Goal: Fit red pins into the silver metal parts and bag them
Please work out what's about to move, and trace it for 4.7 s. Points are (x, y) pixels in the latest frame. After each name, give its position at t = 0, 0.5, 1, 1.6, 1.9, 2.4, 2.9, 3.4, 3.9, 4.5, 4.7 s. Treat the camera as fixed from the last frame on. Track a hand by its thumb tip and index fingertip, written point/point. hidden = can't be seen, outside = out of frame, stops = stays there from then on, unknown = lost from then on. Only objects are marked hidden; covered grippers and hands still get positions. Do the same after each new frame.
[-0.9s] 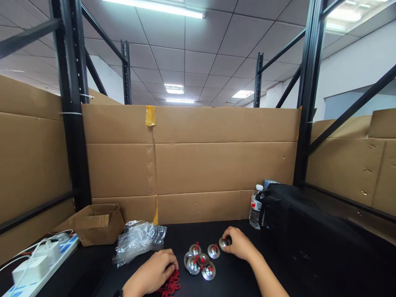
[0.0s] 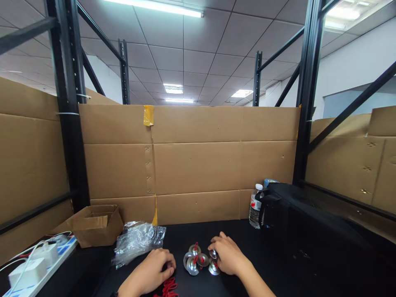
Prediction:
silver metal disc: (213, 253) (213, 254) (191, 252) (212, 230) (222, 241) (224, 242) (224, 242) (224, 242) (224, 242) (224, 242) hidden
silver metal disc: (214, 268) (214, 268) (214, 268) (214, 268) (214, 268) (214, 268) (211, 266) (212, 270) (192, 252) (191, 254) (218, 234)
red pin: hidden hidden (194, 250) (182, 255) (174, 275) hidden hidden hidden hidden hidden hidden
red pin: (212, 266) (212, 266) (212, 266) (212, 266) (212, 266) (212, 266) (213, 264) (214, 262) (199, 246) (185, 259) (174, 270)
left hand: (171, 270)/(175, 272) (172, 267)/(176, 269) (191, 251)/(192, 254) (178, 258)/(179, 261) (165, 276)/(169, 280) outside/(177, 277) outside/(174, 275) outside/(172, 276) (190, 256)/(191, 254) (179, 264)/(181, 264) (167, 272)/(170, 272)
right hand: (221, 261)/(209, 257) (219, 251)/(213, 253) (192, 251)/(192, 246) (212, 242)/(208, 226) (224, 247)/(222, 237) (222, 248)/(217, 235) (219, 284)/(209, 264) (218, 268)/(213, 268) (197, 250)/(200, 248) (194, 262)/(196, 248) (216, 244)/(215, 234)

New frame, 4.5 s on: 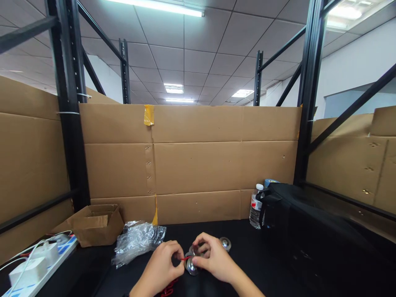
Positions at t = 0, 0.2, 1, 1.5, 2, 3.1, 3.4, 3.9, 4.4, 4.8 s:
silver metal disc: (192, 254) (218, 234) (225, 244) (225, 244) (225, 244) (225, 244) (225, 244) hidden hidden hidden
silver metal disc: (203, 260) (203, 260) (203, 260) (206, 258) (194, 253) (193, 253) (193, 256) (222, 239) (225, 243) (225, 243)
red pin: (185, 259) (174, 270) hidden hidden hidden hidden hidden hidden hidden hidden
red pin: (202, 260) (202, 260) (202, 260) (207, 260) hidden (197, 251) (187, 256) hidden hidden hidden
left hand: (180, 264)/(181, 264) (167, 272)/(170, 272) (169, 270)/(171, 270) (169, 270)/(172, 268) (187, 252)/(192, 256) (189, 253)/(191, 252) (183, 257)/(185, 259) (166, 275)/(168, 276) (168, 266)/(170, 269) (173, 264)/(178, 265)
right hand: (194, 262)/(197, 248) (217, 244)/(216, 234) (205, 280)/(200, 256) (212, 271)/(202, 258) (199, 253)/(197, 248) (191, 273)/(189, 245) (197, 274)/(191, 249) (223, 249)/(221, 236) (221, 248)/(219, 230) (199, 274)/(190, 264)

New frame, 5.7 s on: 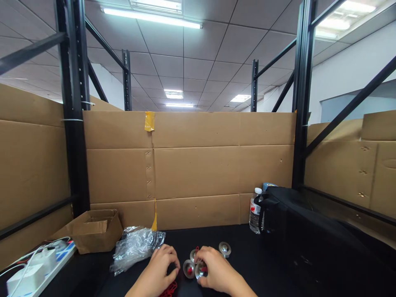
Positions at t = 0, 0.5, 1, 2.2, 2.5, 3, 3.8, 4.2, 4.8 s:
silver metal disc: (200, 270) (205, 273) (207, 268) (199, 269) (195, 258) (189, 259) (220, 243) (223, 247) (224, 248)
red pin: (204, 269) (208, 270) (211, 265) (200, 263) (195, 252) (194, 260) (176, 272) hidden hidden
left hand: (176, 271)/(180, 272) (177, 272)/(181, 273) (177, 272)/(181, 274) (178, 271)/(182, 274) (190, 259)/(193, 254) (188, 256)/(191, 257) (173, 265)/(174, 270) (168, 277)/(166, 280) (177, 277)/(186, 271)
right hand: (200, 283)/(195, 270) (206, 287)/(201, 267) (212, 277)/(201, 268) (200, 270)/(199, 268) (194, 257)/(196, 252) (190, 274)/(196, 256) (221, 252)/(218, 241) (225, 256)/(222, 244) (198, 283)/(187, 270)

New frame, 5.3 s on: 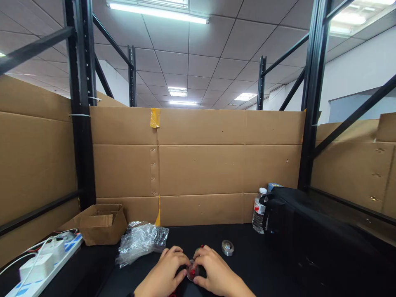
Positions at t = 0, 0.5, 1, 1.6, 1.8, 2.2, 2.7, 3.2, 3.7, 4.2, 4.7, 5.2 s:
silver metal disc: (192, 270) (193, 264) (193, 258) (207, 243) (222, 242) (225, 246) (226, 246) (227, 246) (227, 246) (227, 246) hidden hidden
silver metal disc: (200, 255) (200, 255) (200, 255) (200, 255) (200, 255) (200, 255) (200, 255) (199, 263) (191, 252) (192, 253) (223, 241) (225, 245)
red pin: (192, 271) (191, 266) (193, 258) (184, 257) hidden hidden hidden hidden hidden hidden hidden hidden
red pin: (202, 249) (202, 249) (202, 249) (202, 249) (202, 249) (202, 249) (202, 249) (202, 259) (196, 253) (189, 255) hidden hidden
left hand: (183, 275)/(192, 272) (189, 270)/(190, 270) (187, 257)/(189, 262) (176, 257)/(178, 260) (168, 269)/(170, 272) (163, 269)/(168, 274) (170, 266)/(174, 269) (178, 268)/(183, 269) (192, 256)/(193, 256) (194, 257)/(191, 261) (172, 263)/(175, 266) (168, 267)/(169, 272)
right hand: (195, 285)/(192, 275) (195, 272)/(190, 269) (192, 274)/(188, 248) (210, 256)/(203, 237) (224, 252)/(219, 240) (228, 255)/(223, 244) (212, 256)/(204, 240) (203, 263)/(201, 263) (195, 252)/(196, 254) (192, 263)/(194, 249) (223, 249)/(220, 239) (228, 254)/(223, 241)

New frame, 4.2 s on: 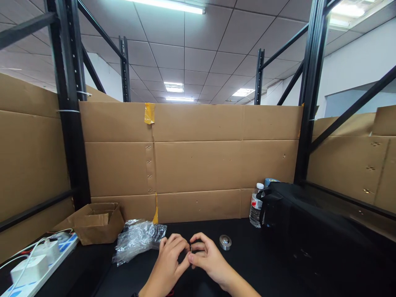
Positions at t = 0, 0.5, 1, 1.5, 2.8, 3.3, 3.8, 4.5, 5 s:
silver metal disc: (190, 250) (221, 237) (223, 240) (225, 241) (225, 241) (225, 241) hidden hidden hidden
silver metal disc: hidden outside hidden hidden (192, 253) (192, 251) (224, 238) (224, 240) (225, 246)
left hand: (192, 253)/(189, 257) (171, 259)/(173, 262) (167, 264)/(168, 268) (172, 255)/(174, 258) (191, 254)/(192, 255) (184, 253)/(186, 255) (165, 264)/(169, 265) (185, 269)/(187, 255) (185, 277)/(187, 259)
right hand: (190, 259)/(192, 245) (221, 244)/(218, 235) (226, 248)/(221, 236) outside (192, 256)/(195, 249) (189, 265)/(194, 245) (227, 248)/(223, 237) (226, 252)/(221, 239) (222, 253)/(222, 250)

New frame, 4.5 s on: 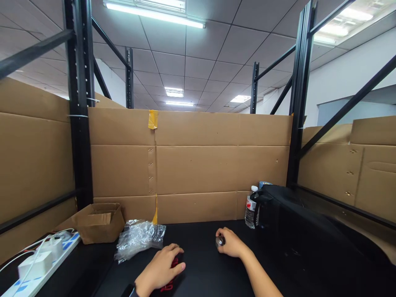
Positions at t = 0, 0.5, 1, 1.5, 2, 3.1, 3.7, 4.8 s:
silver metal disc: (220, 240) (221, 245) (222, 251) stops
left hand: (183, 265)/(185, 253) (183, 273)/(185, 257) (174, 287)/(163, 254) outside/(151, 270) outside/(153, 269) (163, 296)/(153, 268) (170, 254)/(172, 250) (180, 249)/(179, 247)
right hand: (222, 250)/(217, 239) (218, 251)/(218, 249) (224, 273)/(234, 251) (228, 284)/(238, 261) unknown

